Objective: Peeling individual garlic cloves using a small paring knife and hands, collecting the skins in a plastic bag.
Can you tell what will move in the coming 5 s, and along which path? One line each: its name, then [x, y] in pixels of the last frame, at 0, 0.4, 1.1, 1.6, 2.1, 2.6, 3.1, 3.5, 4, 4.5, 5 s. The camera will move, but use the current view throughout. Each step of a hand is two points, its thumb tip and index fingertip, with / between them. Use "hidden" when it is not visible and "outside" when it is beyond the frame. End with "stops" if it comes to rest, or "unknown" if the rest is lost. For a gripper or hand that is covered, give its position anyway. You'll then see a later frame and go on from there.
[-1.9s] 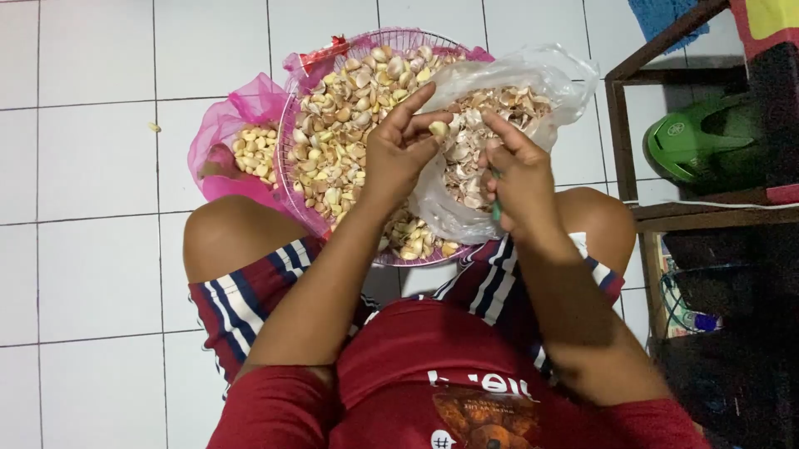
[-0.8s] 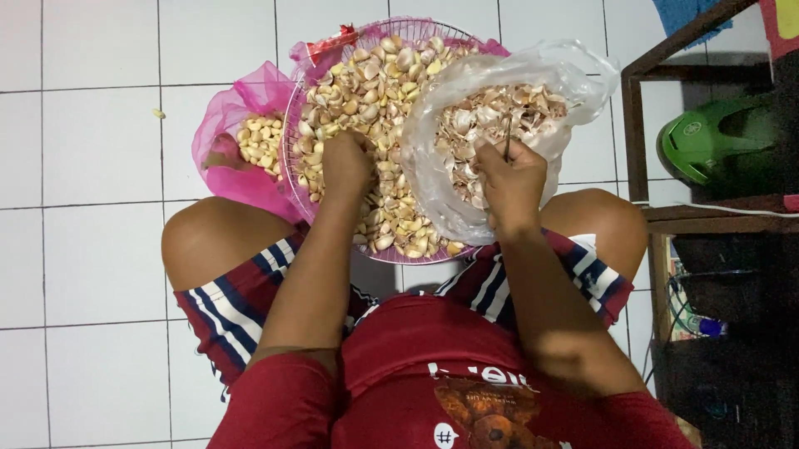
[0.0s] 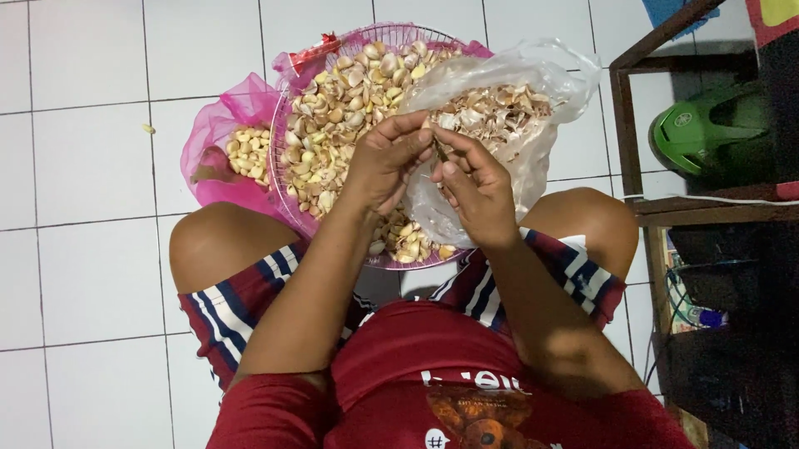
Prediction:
green-handled paring knife: [443, 160] [460, 152] [470, 171] [477, 184] [468, 188] [470, 181] [460, 173] [451, 166] [443, 210] [505, 168] [506, 167]
garlic clove: [427, 123] [450, 131] [438, 129] [436, 130] [445, 140] [450, 148] [430, 144] [434, 151] [413, 131] [297, 148] hidden
left hand: [428, 134]/[424, 115] [448, 141]/[449, 127] [447, 138]/[443, 120] [445, 131]/[443, 109] [447, 145]/[452, 138] [463, 160]/[459, 133] [445, 159]/[429, 128] [450, 163]/[428, 102] [403, 132]/[422, 127] [292, 120]/[288, 118] [327, 164]/[331, 158]
right hand: [447, 166]/[440, 128] [462, 159]/[460, 137] [462, 163]/[465, 129] [481, 154]/[475, 135] [469, 160]/[462, 136] [469, 155]/[473, 130] [464, 166]/[469, 141] [455, 175]/[446, 142] [430, 186]/[420, 159] [484, 147]/[485, 151] [481, 141]/[479, 158]

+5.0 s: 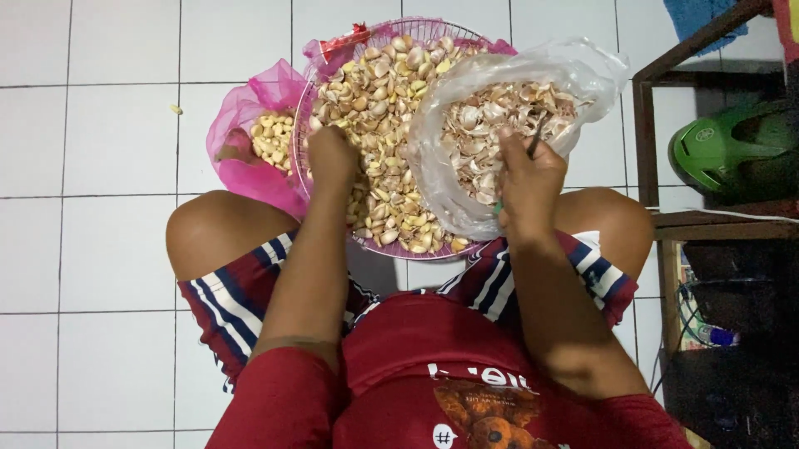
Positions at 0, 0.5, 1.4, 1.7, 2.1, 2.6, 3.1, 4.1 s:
green-handled paring knife: [527, 160] [489, 209] hidden hidden [486, 186] [494, 197] [489, 189] [491, 191]
garlic clove: hidden hidden [464, 121] [468, 126] [474, 125] [465, 117] [483, 136] [471, 131]
left hand: [348, 152]/[351, 147] [370, 123]/[367, 101] [472, 139]/[464, 108] [479, 142]/[470, 115] [483, 135]/[474, 115] [470, 122]/[467, 96] [490, 144]/[481, 131] [481, 139]/[474, 79]
right hand: [504, 132]/[501, 149] [484, 162]/[485, 120] [486, 158]/[478, 120] [489, 156]/[482, 124] [490, 154]/[485, 127] [502, 147]/[504, 118] [495, 153]/[491, 124] [495, 151]/[496, 122]

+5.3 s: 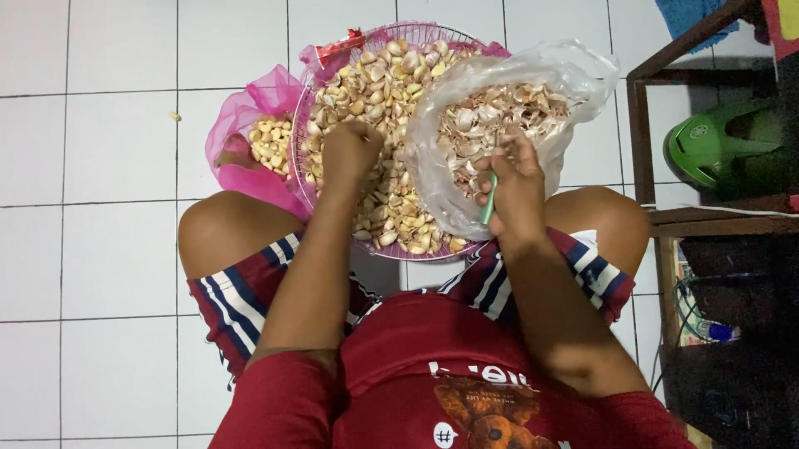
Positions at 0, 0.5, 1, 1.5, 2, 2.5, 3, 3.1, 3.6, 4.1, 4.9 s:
green-handled paring knife: [492, 182] [485, 169] [476, 151] [490, 172] [493, 174] [482, 179] [468, 155] [474, 155] [481, 167] [488, 178] [483, 180]
garlic clove: hidden hidden [451, 128] [461, 118] [460, 122] [467, 137] [454, 125] [454, 129] [465, 128] [461, 124] [457, 127]
left hand: [380, 135]/[381, 138] [421, 124]/[419, 109] [451, 135]/[456, 125] [468, 118]/[464, 99] [472, 131]/[469, 113] [459, 134]/[457, 141] [464, 130]/[456, 117] [466, 137]/[452, 119] [472, 134]/[460, 122] [453, 125]/[460, 118] [473, 131]/[471, 108]
right hand: [499, 151]/[507, 128] [473, 155]/[474, 120] [471, 148]/[467, 111] [497, 149]/[486, 128] [496, 145]/[491, 118] [485, 152]/[471, 131] [473, 157]/[472, 123] [474, 158]/[470, 126] [481, 154]/[477, 128] [489, 151]/[483, 126] [482, 150]/[476, 126]

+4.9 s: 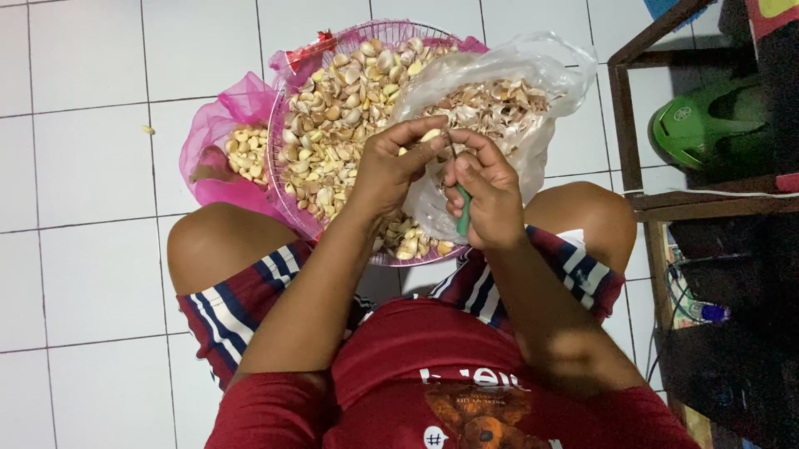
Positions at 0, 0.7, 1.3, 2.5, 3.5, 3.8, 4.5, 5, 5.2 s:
green-handled paring knife: [462, 188] [474, 179] [484, 171] [467, 180] [466, 180] [474, 203] [461, 183] [506, 163] [506, 165]
garlic clove: hidden hidden hidden [450, 127] [444, 126] [430, 125] [432, 134] [345, 133] hidden
left hand: [447, 140]/[444, 116] [445, 148]/[435, 103] [380, 157]/[379, 148] [449, 132]/[452, 108] [443, 139]/[447, 119] [438, 135]/[435, 123] [430, 139]/[429, 126] [335, 92]/[355, 106] [363, 150]/[364, 143]
right hand: [459, 158]/[451, 133] [458, 160]/[457, 125] [457, 154]/[463, 151] [471, 154]/[461, 132] [468, 154]/[454, 131] [472, 154]/[466, 124] [461, 152]/[450, 126] [486, 137]/[487, 140] [477, 140]/[486, 148]

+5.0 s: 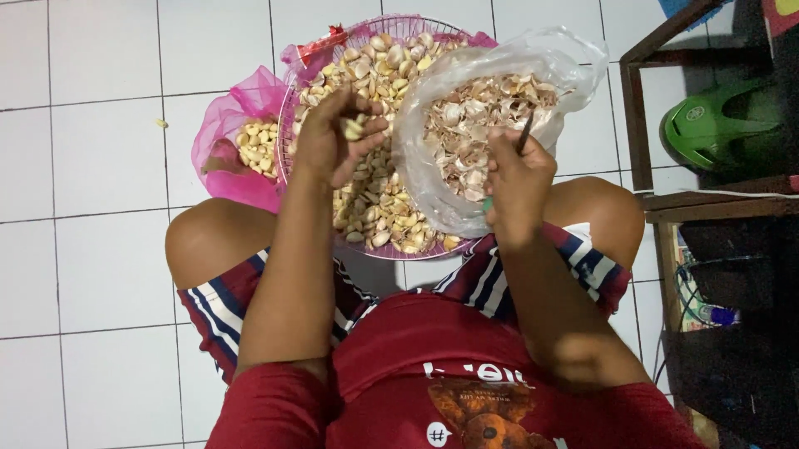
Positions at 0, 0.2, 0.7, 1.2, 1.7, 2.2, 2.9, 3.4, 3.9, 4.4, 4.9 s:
green-handled paring knife: [513, 157] [514, 160] [479, 209] [465, 183] [467, 180] [462, 182] [453, 143] [471, 137] [490, 171] [464, 143] [479, 190]
garlic clove: hidden hidden hidden hidden hidden hidden [441, 134] [460, 125] [452, 132] [454, 135] [439, 117]
left hand: [345, 85]/[365, 99] [371, 145]/[373, 138] [371, 142]/[369, 133] [352, 118]/[357, 96] [210, 118]/[232, 121] [339, 155]/[335, 148] [436, 130]/[436, 127] [453, 126]/[452, 118] [455, 139]/[450, 114] [463, 148]/[452, 104] [431, 123]/[437, 95]
right hand: [494, 131]/[494, 135] [485, 134]/[494, 143] [469, 150]/[462, 135] [461, 153]/[450, 137] [464, 152]/[455, 137] [457, 154]/[445, 140] [458, 149]/[448, 118] [481, 143]/[477, 118] [497, 136]/[490, 110] [469, 151]/[463, 125] [479, 142]/[480, 111]

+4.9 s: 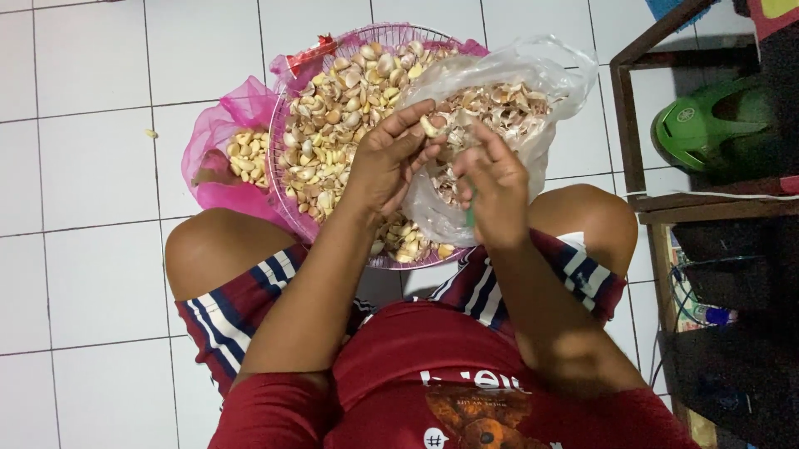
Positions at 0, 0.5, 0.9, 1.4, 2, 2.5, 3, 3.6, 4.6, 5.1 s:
green-handled paring knife: [472, 200] [474, 148] [474, 171] [473, 184] [462, 190] [442, 157] [454, 153] [458, 185] [455, 195] [467, 186]
garlic clove: [429, 126] [435, 147] [431, 143] hidden hidden hidden hidden hidden hidden hidden
garlic clove: hidden hidden hidden hidden hidden [428, 136] [445, 140] [433, 130] [427, 133] [437, 156]
left hand: [421, 132]/[427, 104] [434, 147]/[435, 125] [426, 141]/[432, 111] [315, 119]/[310, 127] [336, 134]/[334, 120] [437, 148]/[428, 126] [450, 149]/[440, 135] [443, 138]/[439, 123] [426, 144]/[422, 124] [432, 165]/[437, 129]
right hand: [470, 151]/[471, 119] [472, 149]/[473, 118] [475, 150]/[474, 121] [472, 152]/[474, 140] [458, 164]/[457, 134] [448, 162]/[443, 124] [460, 160]/[454, 129] [459, 160]/[451, 127] [450, 163]/[450, 133] [466, 149]/[465, 128]

